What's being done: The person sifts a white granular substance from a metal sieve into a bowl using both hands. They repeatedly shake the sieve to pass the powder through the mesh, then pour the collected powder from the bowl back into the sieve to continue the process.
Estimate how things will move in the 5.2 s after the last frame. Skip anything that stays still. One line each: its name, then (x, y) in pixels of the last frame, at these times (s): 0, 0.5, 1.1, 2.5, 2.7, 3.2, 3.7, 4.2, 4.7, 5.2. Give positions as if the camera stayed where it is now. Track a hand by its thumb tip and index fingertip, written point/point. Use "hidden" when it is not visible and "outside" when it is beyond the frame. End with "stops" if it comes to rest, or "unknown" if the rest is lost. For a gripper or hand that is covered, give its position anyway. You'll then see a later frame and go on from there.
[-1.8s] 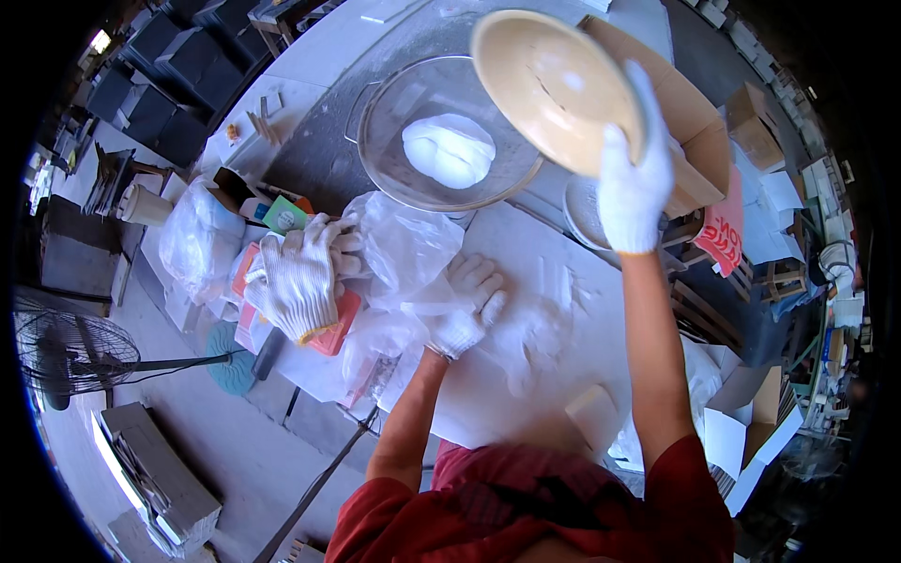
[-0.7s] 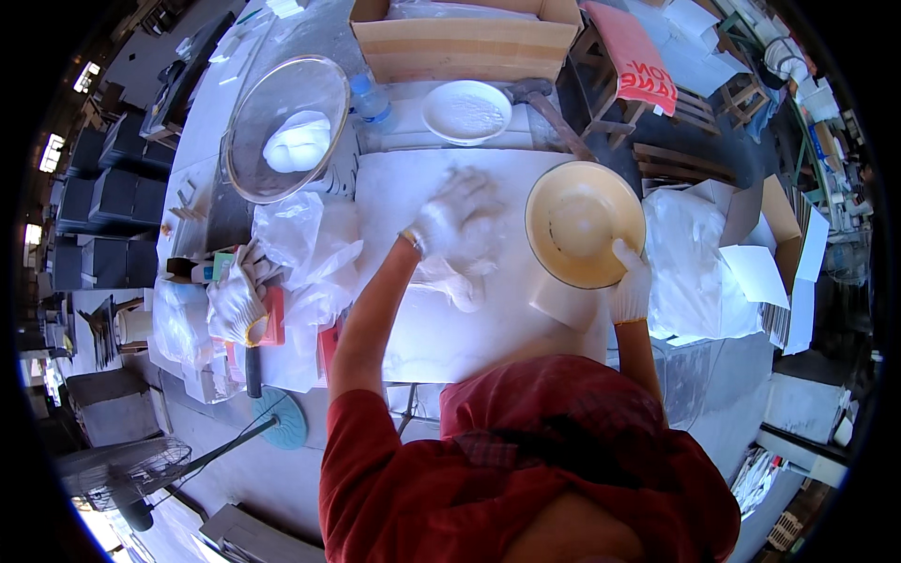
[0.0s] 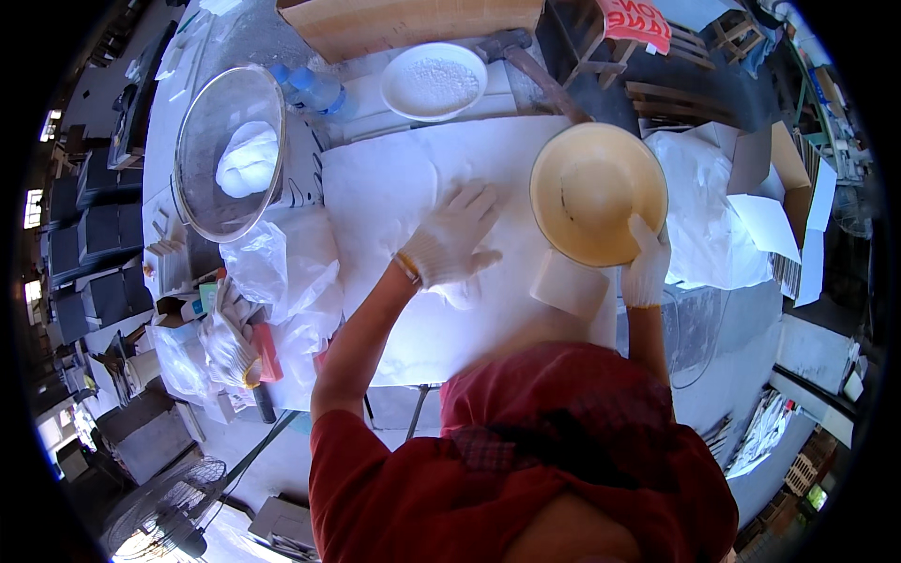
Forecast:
tan plastic bowl: (598, 194) (507, 175) (508, 190) (507, 193) (503, 195) (510, 191) (501, 205) stops
round metal mesh sieve: (231, 153) (231, 153) (231, 153) (231, 153) (231, 153) (231, 153) (231, 153) (238, 146) (243, 139) (245, 136)
left hand: (494, 248)/(503, 199) (430, 240)/(399, 219) (439, 196)/(413, 169) (531, 199)/(484, 161) (483, 206)/(451, 169) (429, 235)/(401, 213) (426, 233)/(403, 212) (421, 232)/(404, 219) stops
right hand: (635, 217)/(641, 195) (554, 186)/(564, 152) (541, 213)/(543, 186) (540, 195)/(539, 172) (539, 207)/(546, 180) (555, 197)/(569, 162) (411, 148)/(414, 124) (291, 104)/(313, 114) (302, 104)/(308, 108) (301, 97)/(305, 102)

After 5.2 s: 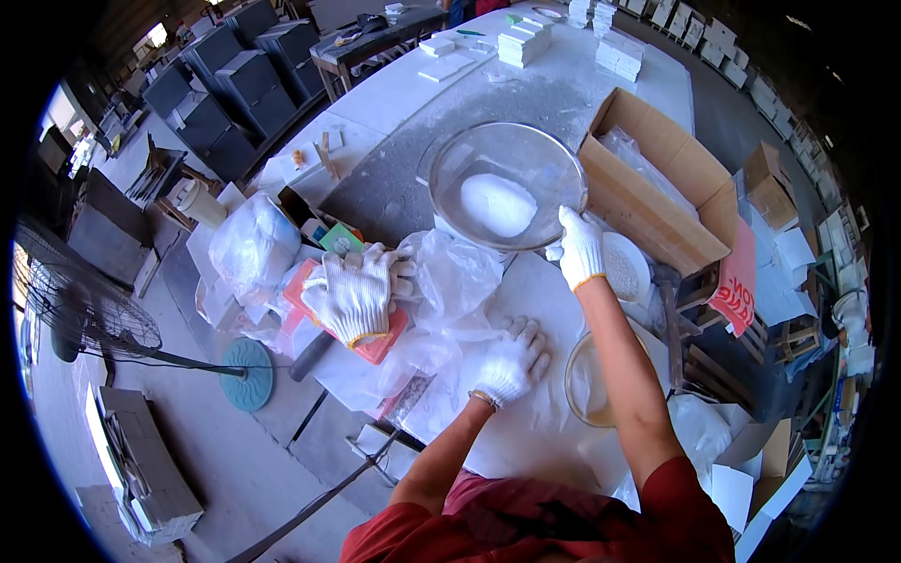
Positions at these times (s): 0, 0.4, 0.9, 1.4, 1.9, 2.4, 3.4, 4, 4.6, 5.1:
left hand: (542, 357)/(540, 341) (543, 356)/(540, 341) (544, 357)/(540, 341) (543, 357)/(539, 341) (543, 356)/(540, 341) (544, 355)/(539, 342) (544, 355)/(538, 345) (543, 356)/(538, 344) (541, 349)/(541, 328) (576, 344)/(593, 322)
right hand: (557, 205)/(551, 208) (551, 209)/(548, 211) (553, 206)/(550, 208) (556, 203)/(552, 203) (555, 199)/(551, 200) (553, 201)/(549, 202) (557, 197)/(552, 200) (554, 194)/(550, 197) (650, 343)/(664, 336) (636, 386)/(631, 386)

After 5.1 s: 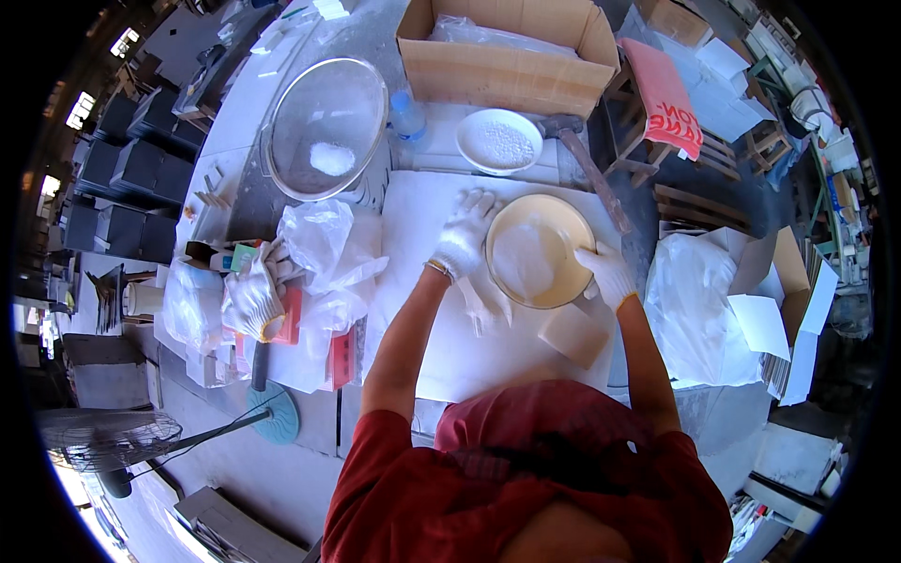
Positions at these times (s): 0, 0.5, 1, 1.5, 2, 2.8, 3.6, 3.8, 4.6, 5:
tan plastic bowl: (541, 251) (531, 218) (356, 88) (332, 95) (313, 121) (309, 113) (632, 209) (631, 224) (617, 241) (624, 244)
left hand: (494, 234)/(500, 205) (493, 294)/(497, 261) (456, 268)/(447, 245) (457, 269)/(449, 251) (455, 268)/(449, 251) (454, 268)/(448, 248) (518, 303)/(530, 265) (510, 304)/(519, 272) (513, 342)/(522, 307) (533, 296)/(525, 266)
right hand: (578, 249)/(577, 251) (579, 209)/(575, 206) (404, 53)/(405, 52) (351, 66)/(360, 50) (338, 90)/(323, 74) (302, 104)/(288, 85) (652, 245)/(652, 230) (652, 256)/(652, 243) (634, 272)/(637, 254) (644, 275)/(636, 257)

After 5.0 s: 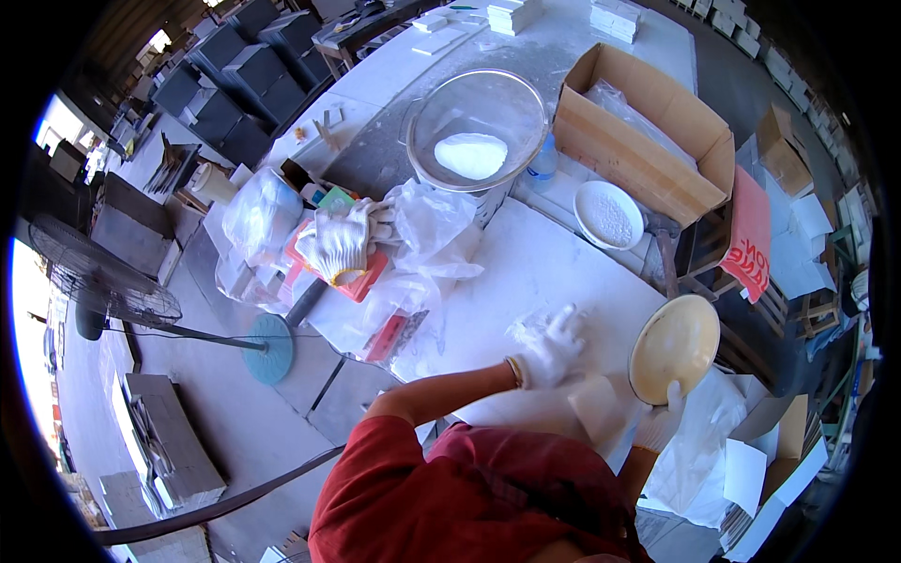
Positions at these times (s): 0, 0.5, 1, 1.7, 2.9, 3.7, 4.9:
tan plastic bowl: (674, 349) (652, 324) (610, 316) (628, 333) (622, 320) (643, 338) (619, 327)
left hand: (575, 362)/(581, 333) (548, 308)/(549, 280) (573, 328)/(563, 300) (570, 289)/(570, 263) (571, 332)/(568, 303) (562, 368)/(576, 331) (588, 310)/(591, 286)
right hand: (678, 384)/(676, 366) (670, 357)/(679, 341) (630, 350)/(649, 334) (645, 365)/(649, 352) (635, 354)/(650, 340) (658, 374)/(661, 359) (638, 359)/(644, 345)

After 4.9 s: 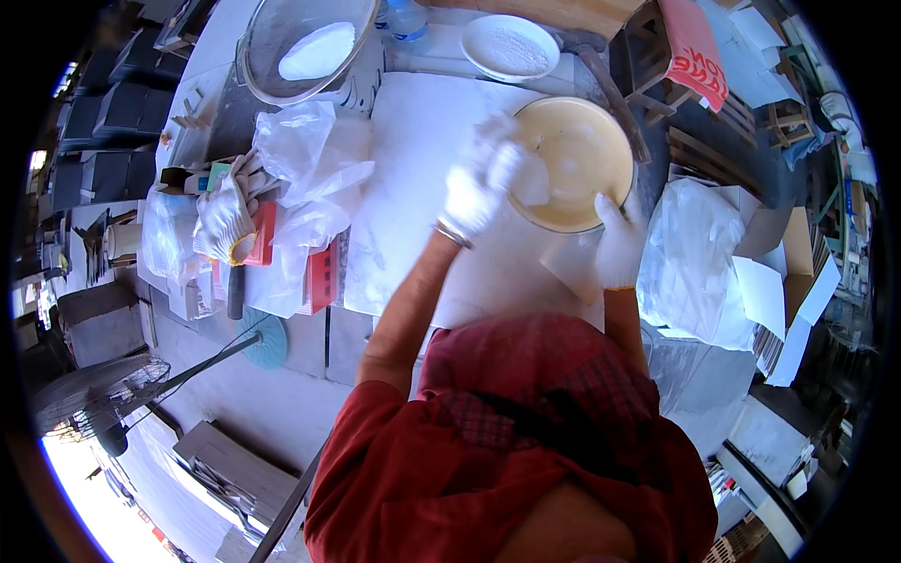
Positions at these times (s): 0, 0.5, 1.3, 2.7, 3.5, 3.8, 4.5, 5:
tan plastic bowl: (567, 165) (589, 168) (544, 167) (259, 29) outside outside (512, 23) (575, 152)
left hand: (520, 157)/(513, 129) (517, 199)/(514, 150) (551, 191)/(536, 156) (456, 174)/(446, 161) stops
right hand: (603, 195)/(605, 177) (625, 199)/(628, 178) (579, 193)/(583, 173) outside outside outside (557, 44)/(549, 33) (614, 171)/(610, 153)

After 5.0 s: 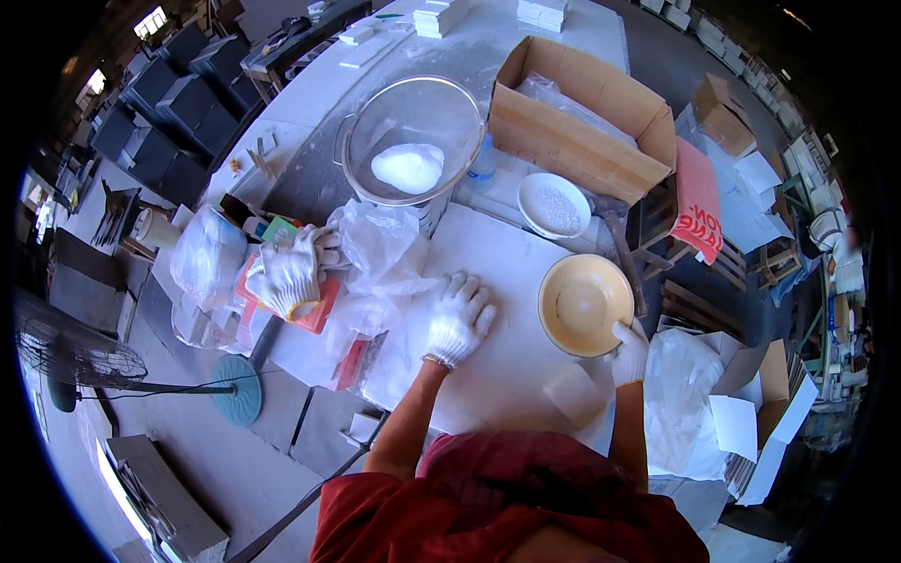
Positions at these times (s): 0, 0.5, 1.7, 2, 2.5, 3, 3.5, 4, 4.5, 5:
right hand: (616, 323)/(614, 307) (617, 307)/(635, 284) (464, 158)/(464, 174) (469, 149)/(467, 156) stops

